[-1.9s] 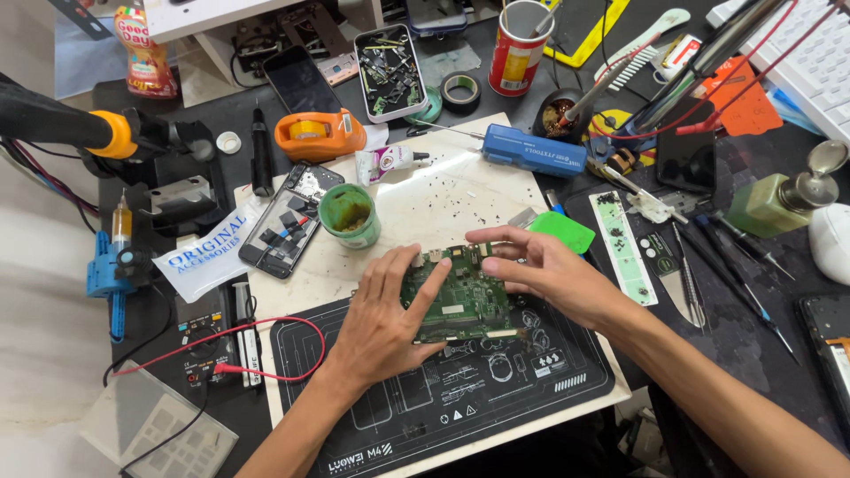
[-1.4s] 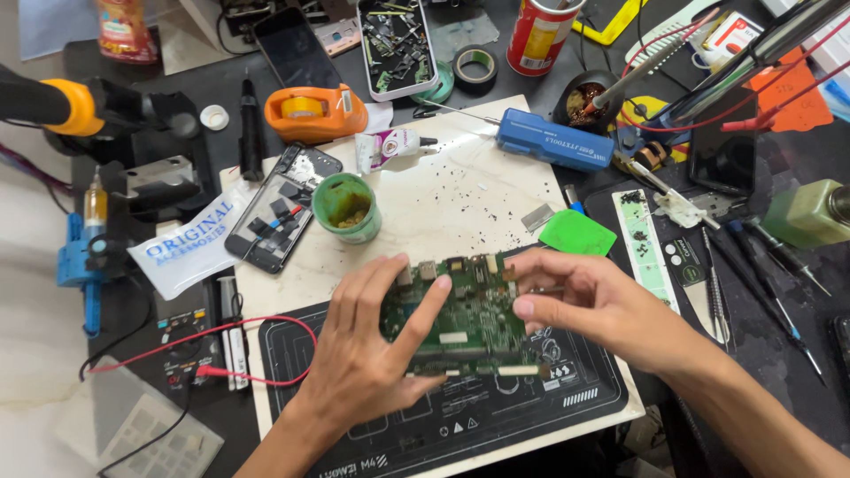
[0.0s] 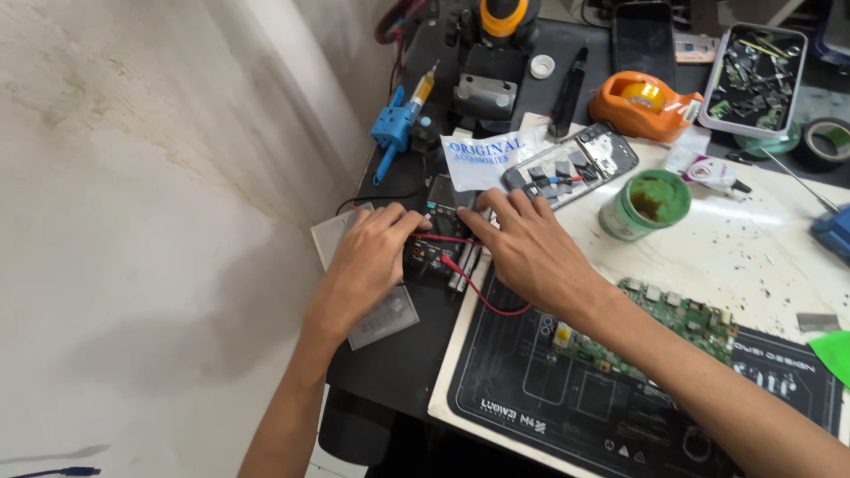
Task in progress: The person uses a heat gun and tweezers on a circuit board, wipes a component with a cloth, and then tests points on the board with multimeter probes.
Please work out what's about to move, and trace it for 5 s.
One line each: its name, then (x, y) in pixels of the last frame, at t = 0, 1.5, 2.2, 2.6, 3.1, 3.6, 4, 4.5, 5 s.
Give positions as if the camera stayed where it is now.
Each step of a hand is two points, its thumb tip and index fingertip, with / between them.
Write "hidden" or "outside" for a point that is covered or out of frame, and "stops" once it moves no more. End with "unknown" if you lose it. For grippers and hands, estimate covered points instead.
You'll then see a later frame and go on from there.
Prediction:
red multimeter probe with lead: (445, 239) (413, 190) (262, 252) (282, 264) (258, 250) (348, 296) (346, 209) (323, 271) (329, 302)
black multimeter probe with lead: (372, 199) (372, 199) (259, 258) (289, 252) (301, 233) (407, 258) (387, 224) (363, 233) (373, 245)
left hand: (399, 239)/(423, 225) (308, 208)/(315, 212) (251, 262)/(268, 252) (298, 258)/(306, 220) (300, 220)/(302, 191) (388, 280)/(426, 249) (364, 244)/(340, 187) (356, 236)/(355, 225) (357, 229)/(372, 218)
right hand: (512, 241)/(467, 205) (519, 221)/(511, 225) (478, 297)/(458, 291) (469, 228)/(431, 218) (439, 224)/(447, 217) (391, 279)/(357, 246) (403, 189)/(376, 189) (456, 222)/(433, 207) (464, 234)/(428, 230)

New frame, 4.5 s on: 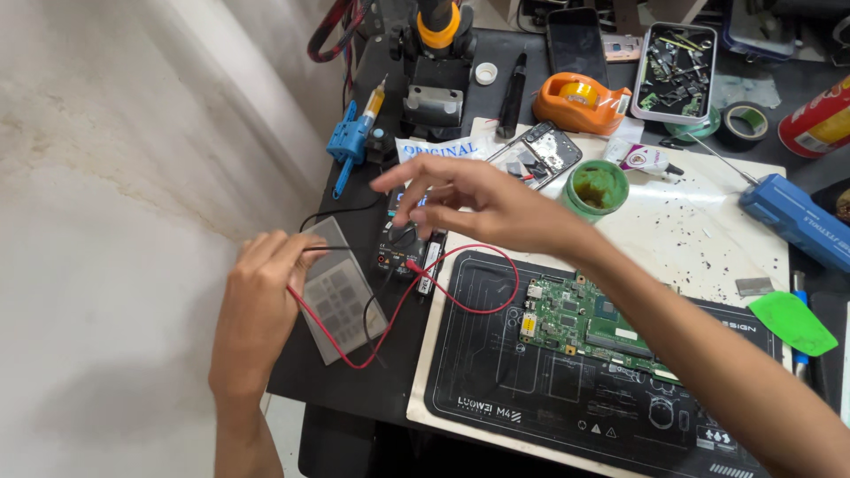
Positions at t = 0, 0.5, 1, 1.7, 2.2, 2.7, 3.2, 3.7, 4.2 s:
red multimeter probe with lead: (292, 291) (295, 322) (348, 312) (605, 281) (732, 351) (740, 347) (619, 251) (599, 255) (602, 255)
black multimeter probe with lead: (323, 248) (332, 259) (356, 277) (565, 260) (761, 433) (749, 373) (812, 342) (752, 316) (749, 325)
left hand: (320, 252)/(319, 241) (317, 245)/(331, 232) (382, 245)/(398, 229) (660, 382)/(772, 378) (687, 327)/(792, 287) (675, 309)/(765, 280) (656, 267)/(667, 261) (630, 275)/(625, 273) (629, 272)/(624, 268)
right hand: (417, 228)/(393, 215) (430, 239)/(395, 238) (420, 290)/(381, 217) (574, 296)/(564, 272) (697, 334)/(730, 295) (715, 351)/(742, 318) (810, 338)/(804, 300) (736, 317)/(721, 304) (715, 323)/(718, 314)

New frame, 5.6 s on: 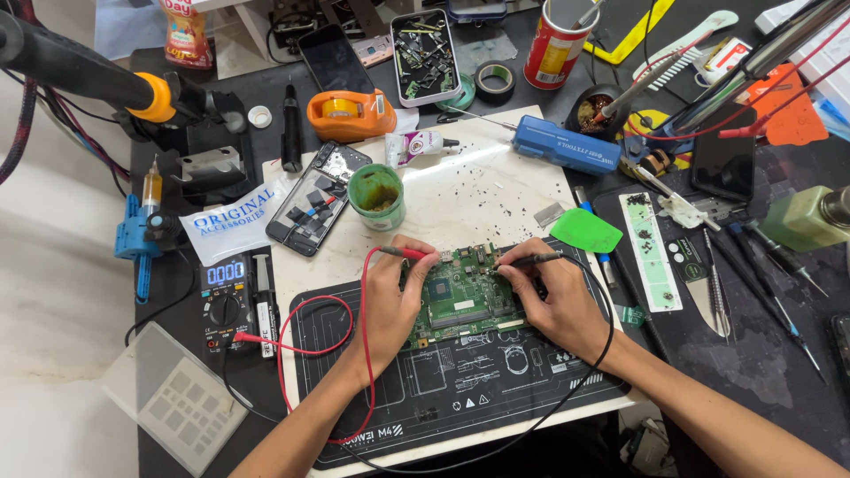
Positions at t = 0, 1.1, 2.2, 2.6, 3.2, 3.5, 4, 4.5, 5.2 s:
red multimeter probe with lead: (408, 252) (408, 254) (410, 253) (408, 253) (412, 254) (412, 257) (427, 293) (410, 278) (329, 304)
black multimeter probe with lead: (531, 260) (534, 262) (531, 265) (529, 264) (532, 263) (531, 266) (544, 291) (534, 289) (479, 289)
left hand: (433, 259)/(429, 257) (433, 260)/(429, 258) (434, 259)/(431, 259) (434, 259)/(431, 258) (435, 261)/(431, 257) (435, 264)/(434, 259) (458, 291)/(461, 276) (433, 272)/(432, 261) (342, 306)/(345, 258)
right hand: (503, 272)/(504, 261) (505, 274)/(506, 265) (504, 276)/(505, 267) (504, 275)/(505, 266) (504, 277)/(506, 268) (507, 278)/(507, 269) (507, 291)/(504, 275) (501, 282)/(496, 269) (450, 288)/(445, 278)

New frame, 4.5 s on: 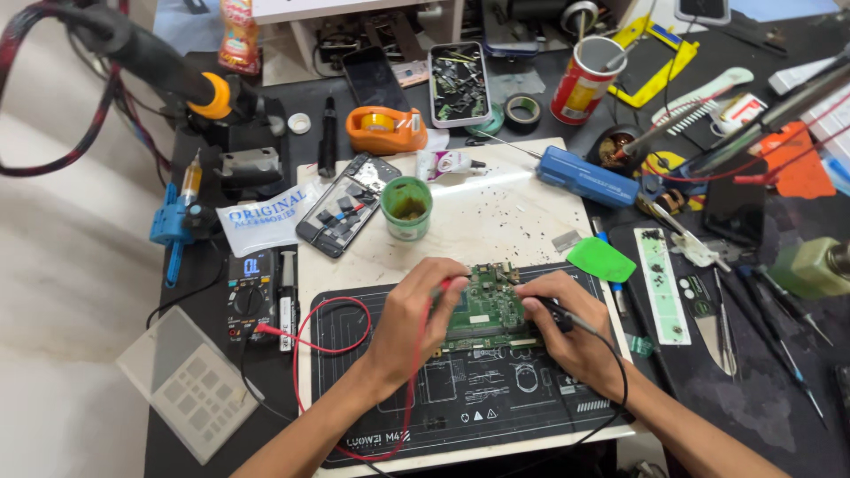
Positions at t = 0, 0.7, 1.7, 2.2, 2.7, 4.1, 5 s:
red multimeter probe with lead: (441, 288) (358, 306) (341, 289) (348, 294) (355, 294) (495, 286) (630, 270)
black multimeter probe with lead: (558, 312) (506, 306) (511, 302) (514, 299) (513, 299) (515, 302) (459, 242)
left hand: (464, 284)/(463, 274) (369, 310)/(379, 264) (358, 294)/(364, 252) (359, 298)/(368, 255) (369, 300)/(373, 254) (499, 302)/(524, 249) (468, 274)/(489, 226)
right hand: (526, 302)/(522, 288) (477, 303)/(473, 292) (485, 301)/(478, 290) (488, 299)/(482, 288) (486, 299)/(480, 286) (503, 309)/(518, 273) (624, 265)/(626, 262)

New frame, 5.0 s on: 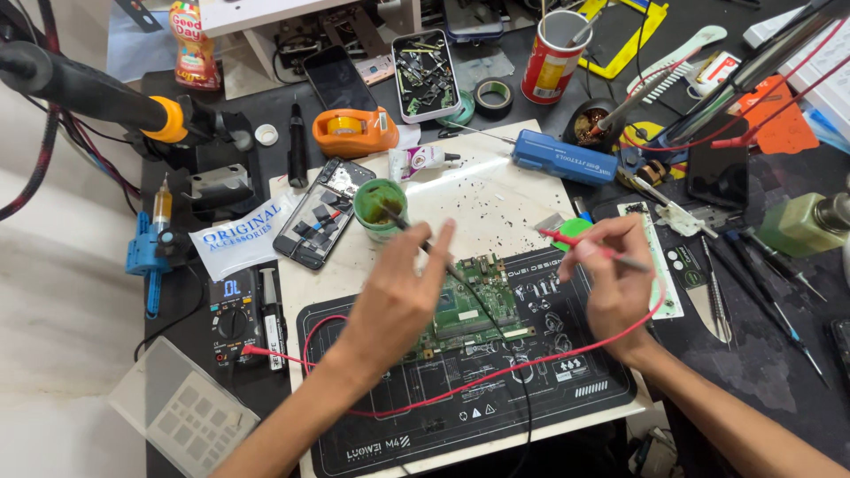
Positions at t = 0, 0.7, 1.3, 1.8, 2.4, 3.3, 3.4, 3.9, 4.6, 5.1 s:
red multimeter probe with lead: (595, 248) (551, 248) (547, 254) (541, 267) (542, 267) (542, 268) (547, 267) (532, 279) (524, 278) (525, 277)
black multimeter probe with lead: (418, 239) (422, 252) (414, 261) (418, 262) stops
left hand: (432, 271)/(446, 220) (445, 257)/(452, 249) (441, 265)/(438, 260) stops
right hand: (588, 243)/(590, 240) (534, 249)/(522, 231) (523, 263)/(521, 259) (521, 273)/(515, 274) (518, 274)/(518, 272) (519, 273)/(518, 271) (520, 272)/(518, 270) (506, 288)/(502, 280) (503, 286)/(497, 278) (503, 285)/(495, 278)

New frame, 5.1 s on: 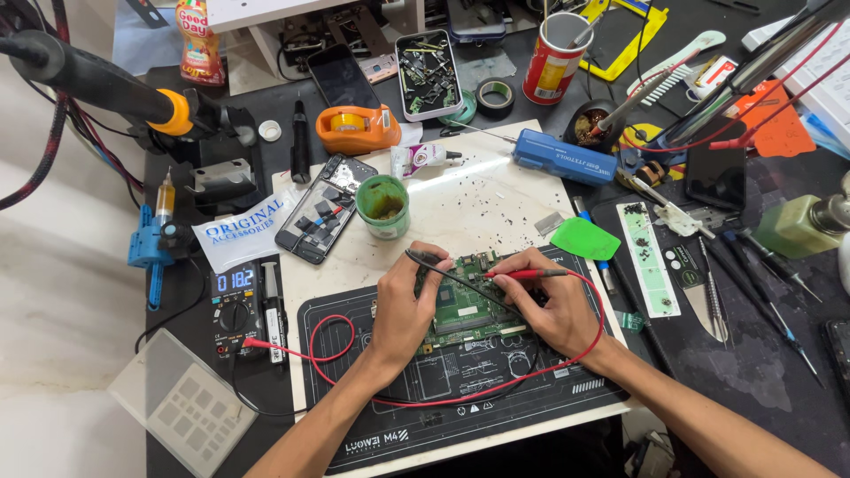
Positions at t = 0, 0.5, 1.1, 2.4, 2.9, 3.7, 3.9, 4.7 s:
red multimeter probe with lead: (526, 274) (531, 272) (542, 270) (542, 269) (556, 275) (563, 283) (563, 284) (569, 275)
right hand: (504, 281)/(496, 275) (508, 280)/(502, 273) (513, 276)/(515, 273) (515, 273)/(514, 270) (530, 279)/(526, 275) (536, 289)/(535, 290) (535, 291)/(535, 291) (540, 279)/(538, 275)

